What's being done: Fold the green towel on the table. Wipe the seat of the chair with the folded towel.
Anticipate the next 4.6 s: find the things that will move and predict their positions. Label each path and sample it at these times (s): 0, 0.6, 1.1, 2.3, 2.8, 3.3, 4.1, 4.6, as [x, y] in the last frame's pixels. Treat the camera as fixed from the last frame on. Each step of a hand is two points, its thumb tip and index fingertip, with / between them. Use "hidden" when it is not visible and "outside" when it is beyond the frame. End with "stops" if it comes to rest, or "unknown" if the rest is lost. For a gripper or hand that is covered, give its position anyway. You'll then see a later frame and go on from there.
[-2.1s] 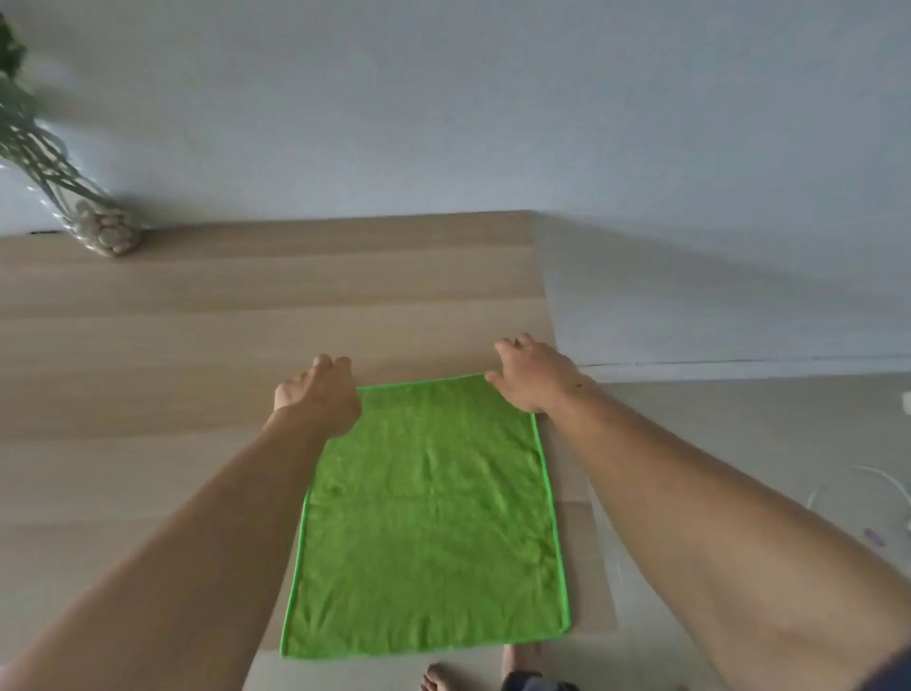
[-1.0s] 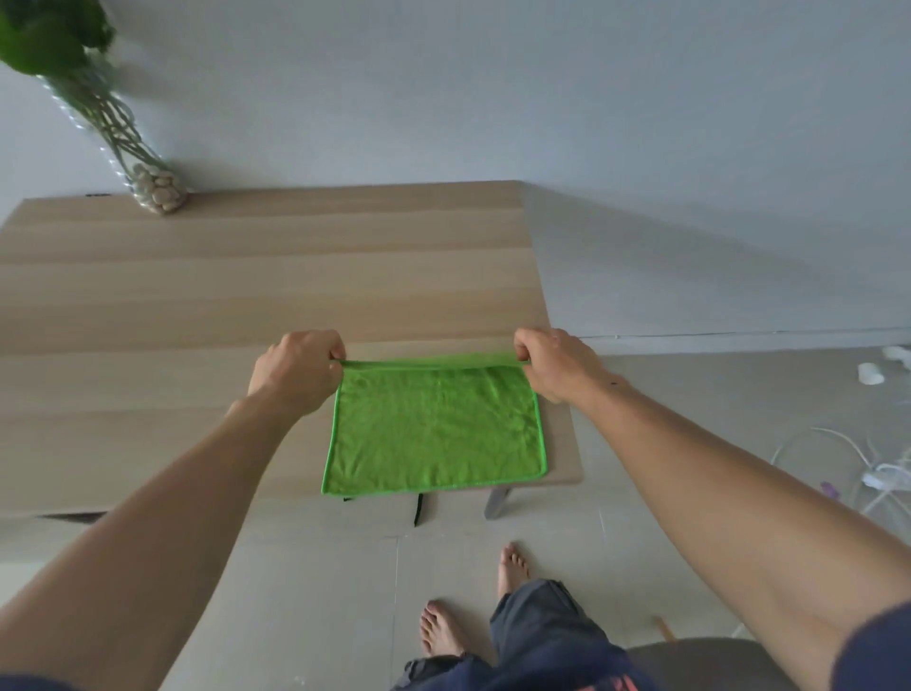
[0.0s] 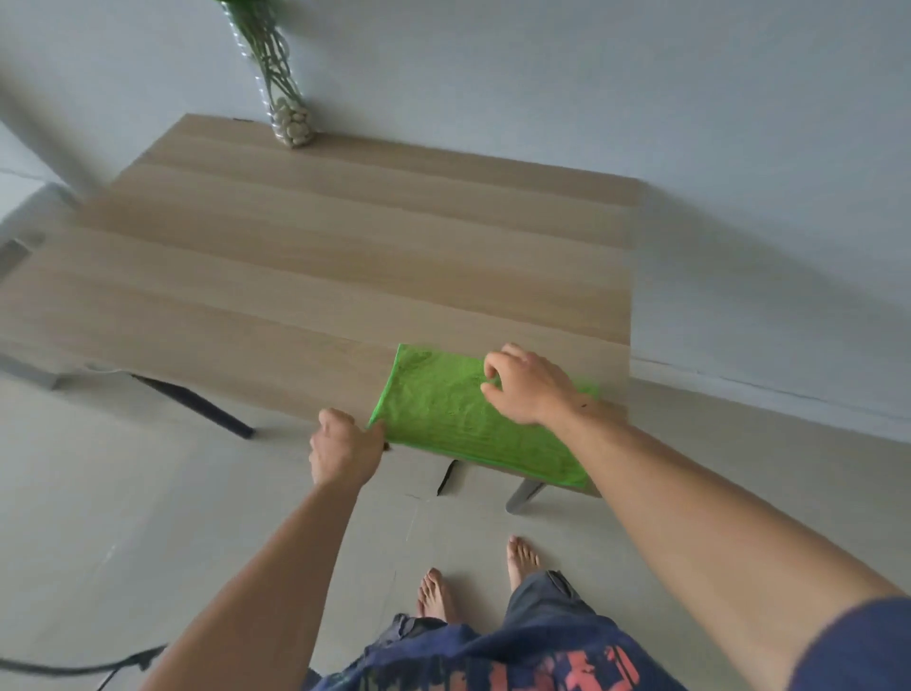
green towel: [481, 420] [477, 427] [538, 410] [477, 440] outside outside outside outside
left hand: [378, 425]/[349, 426] [369, 420]/[362, 414] [529, 445]/[524, 446] [417, 461]/[416, 463] outside outside outside outside
right hand: [484, 381]/[491, 379] [416, 349]/[400, 348] [560, 354]/[544, 357] [466, 377]/[465, 375] [160, 648]/[156, 646] outside outside outside

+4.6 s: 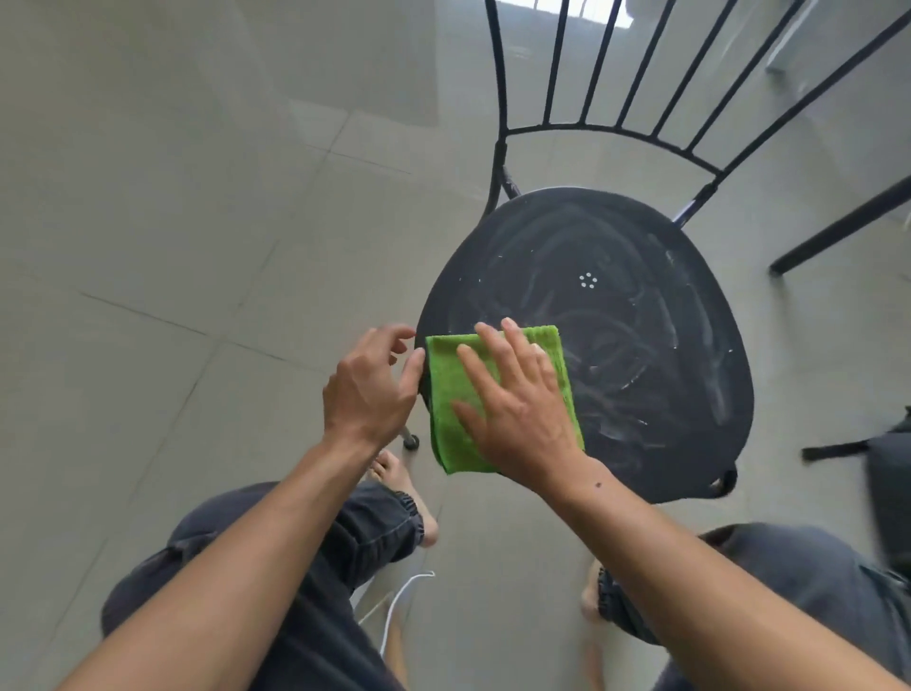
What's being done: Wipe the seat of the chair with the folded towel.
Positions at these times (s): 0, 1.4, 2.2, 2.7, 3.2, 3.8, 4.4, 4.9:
green towel: [501, 398] [475, 372] [488, 383] [532, 422] [551, 422] [598, 440] [632, 450] [716, 410]
left hand: [420, 348]/[413, 332] [404, 405]/[411, 387] [407, 420]/[417, 395] [415, 417]/[417, 392] unknown
right hand: [460, 401]/[470, 356] [420, 382]/[416, 330] [432, 392]/[431, 336] [475, 433]/[478, 376] [488, 424]/[499, 367] [538, 457]/[544, 394] [565, 459]/[573, 396] [652, 411]/[656, 349]

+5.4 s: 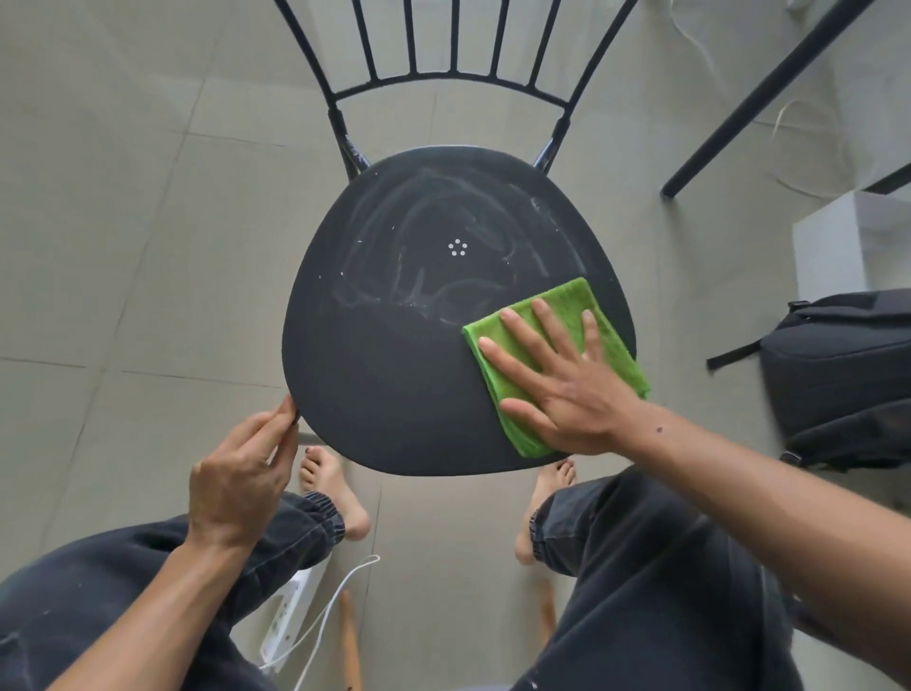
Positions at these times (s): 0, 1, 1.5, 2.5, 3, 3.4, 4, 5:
green towel: [555, 366] [555, 265] [540, 273] [484, 278] [448, 287] [428, 284] [401, 233] [331, 290]
left hand: [294, 441]/[319, 432] [291, 427]/[290, 400] [294, 432]/[291, 405] stops
right hand: [501, 398]/[482, 339] [496, 275]/[505, 217] [484, 296]/[491, 230] [435, 325]/[418, 256] [410, 340]/[380, 277] [391, 335]/[360, 270] [357, 274]/[333, 212] [262, 321]/[251, 259]

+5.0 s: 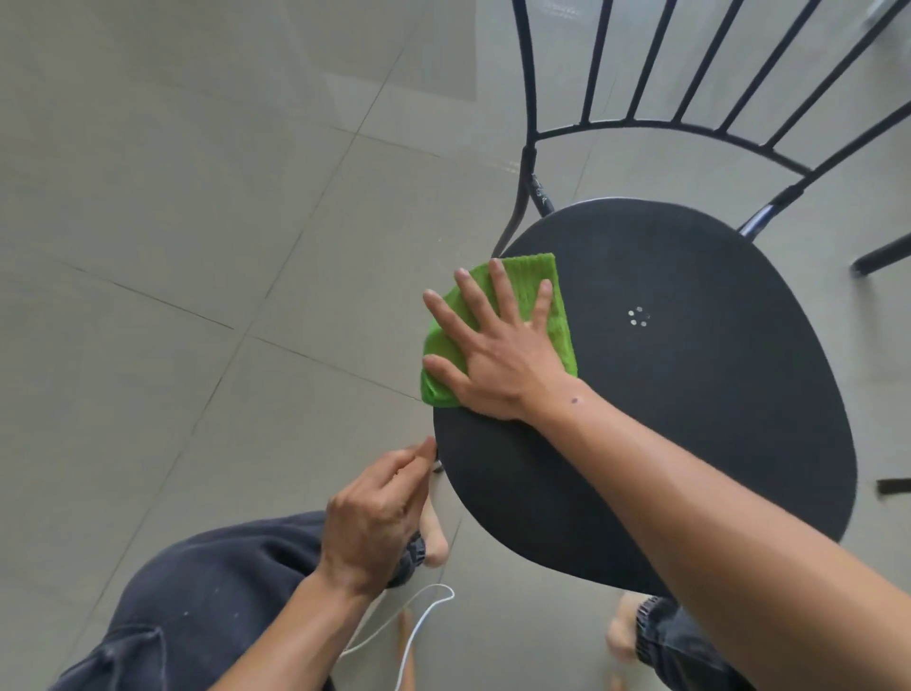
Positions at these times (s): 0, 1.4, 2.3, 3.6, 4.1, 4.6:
green towel: [498, 332] [548, 396] [538, 476] [778, 515] [803, 441] [771, 379]
left hand: [426, 477]/[431, 442] [427, 477]/[437, 443] [428, 478]/[434, 446] [435, 479]/[437, 461] stops
right hand: [427, 351]/[428, 285] [470, 398]/[504, 329] [459, 488]/[467, 407] [694, 501]/[703, 422] [729, 407]/[756, 352] [682, 353]/[711, 296]

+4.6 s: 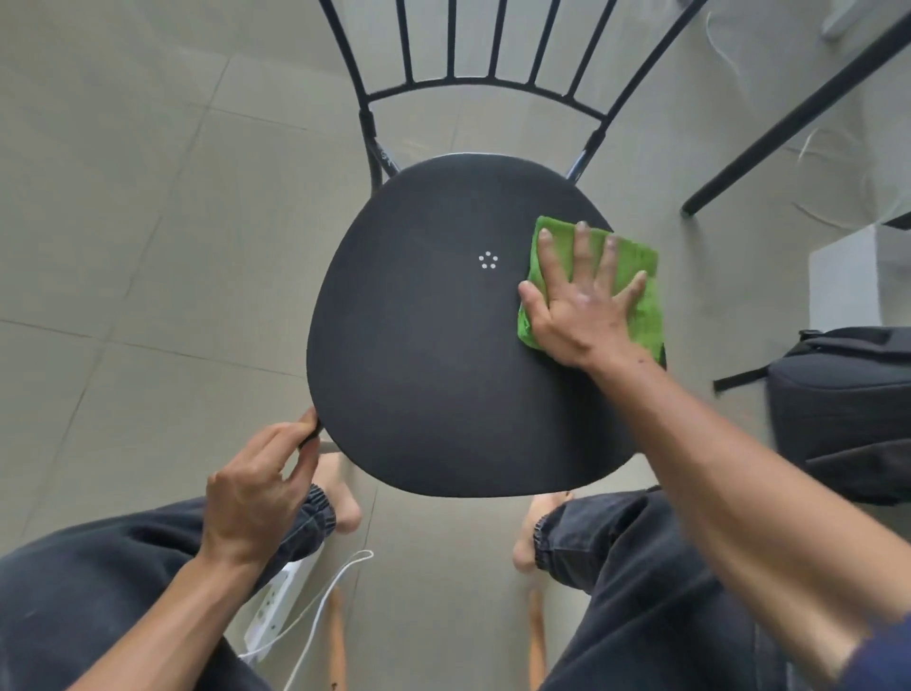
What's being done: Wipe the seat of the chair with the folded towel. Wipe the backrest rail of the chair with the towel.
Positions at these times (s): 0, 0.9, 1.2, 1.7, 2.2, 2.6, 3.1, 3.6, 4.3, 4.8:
green towel: [591, 293] [507, 208] [426, 229] [470, 287] [409, 407] [444, 439] [447, 440] [470, 442] [509, 236] [655, 121]
left hand: [312, 439]/[316, 418] [315, 442]/[317, 417] [317, 445]/[322, 415] [316, 438]/[323, 411] [316, 439]/[323, 407] [316, 440]/[323, 411] [389, 382]/[382, 352] [410, 349]/[408, 347] [391, 17]/[417, 17] [626, 22]/[621, 19]
right hand: [522, 282]/[540, 229] [441, 195]/[456, 147] [348, 220]/[359, 170] [395, 276]/[421, 221] [333, 434]/[335, 372] [358, 455]/[377, 384] [499, 387]/[504, 363] [558, 367]/[541, 367] [765, 103]/[727, 87] [774, 88]/[764, 79]

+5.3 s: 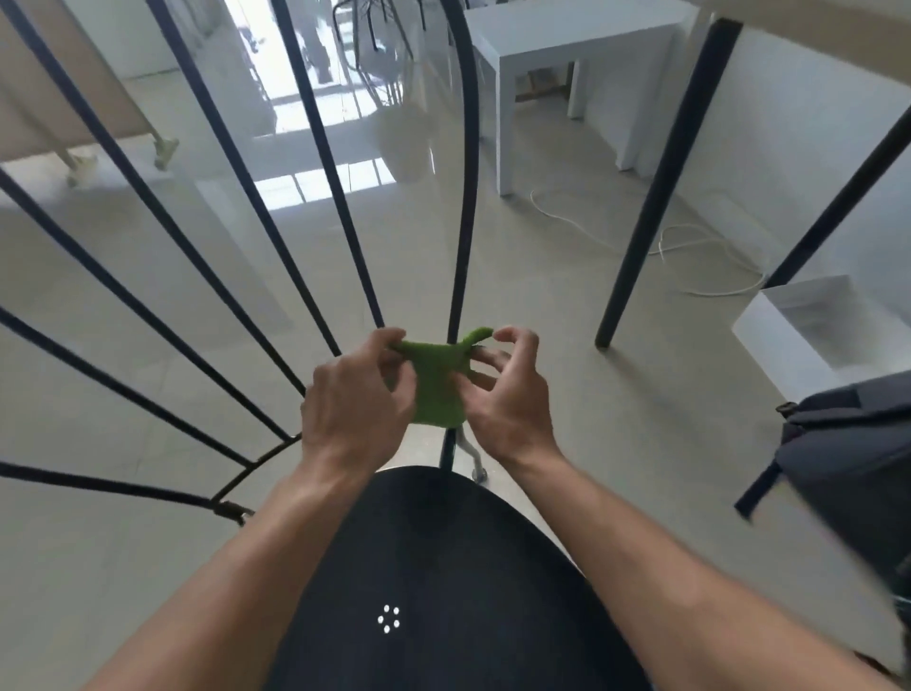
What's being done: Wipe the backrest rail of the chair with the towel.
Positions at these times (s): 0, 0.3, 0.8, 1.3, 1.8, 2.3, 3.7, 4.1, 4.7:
green towel: [437, 379] [433, 394] [427, 396] [428, 400] [427, 409] [427, 337] [385, 13] outside outside
left hand: [407, 357]/[403, 323] [410, 379]/[420, 331] [362, 340]/[380, 332] [320, 349]/[390, 311] [334, 354]/[387, 272] [317, 323]/[368, 218] [302, 317]/[352, 197] [297, 315]/[345, 200] [233, 319]/[255, 199]
right hand: [445, 377]/[485, 340] [440, 382]/[452, 368] [444, 386]/[455, 373] [445, 385]/[458, 373] [440, 395]/[454, 380] [435, 326]/[459, 311] outside outside outside

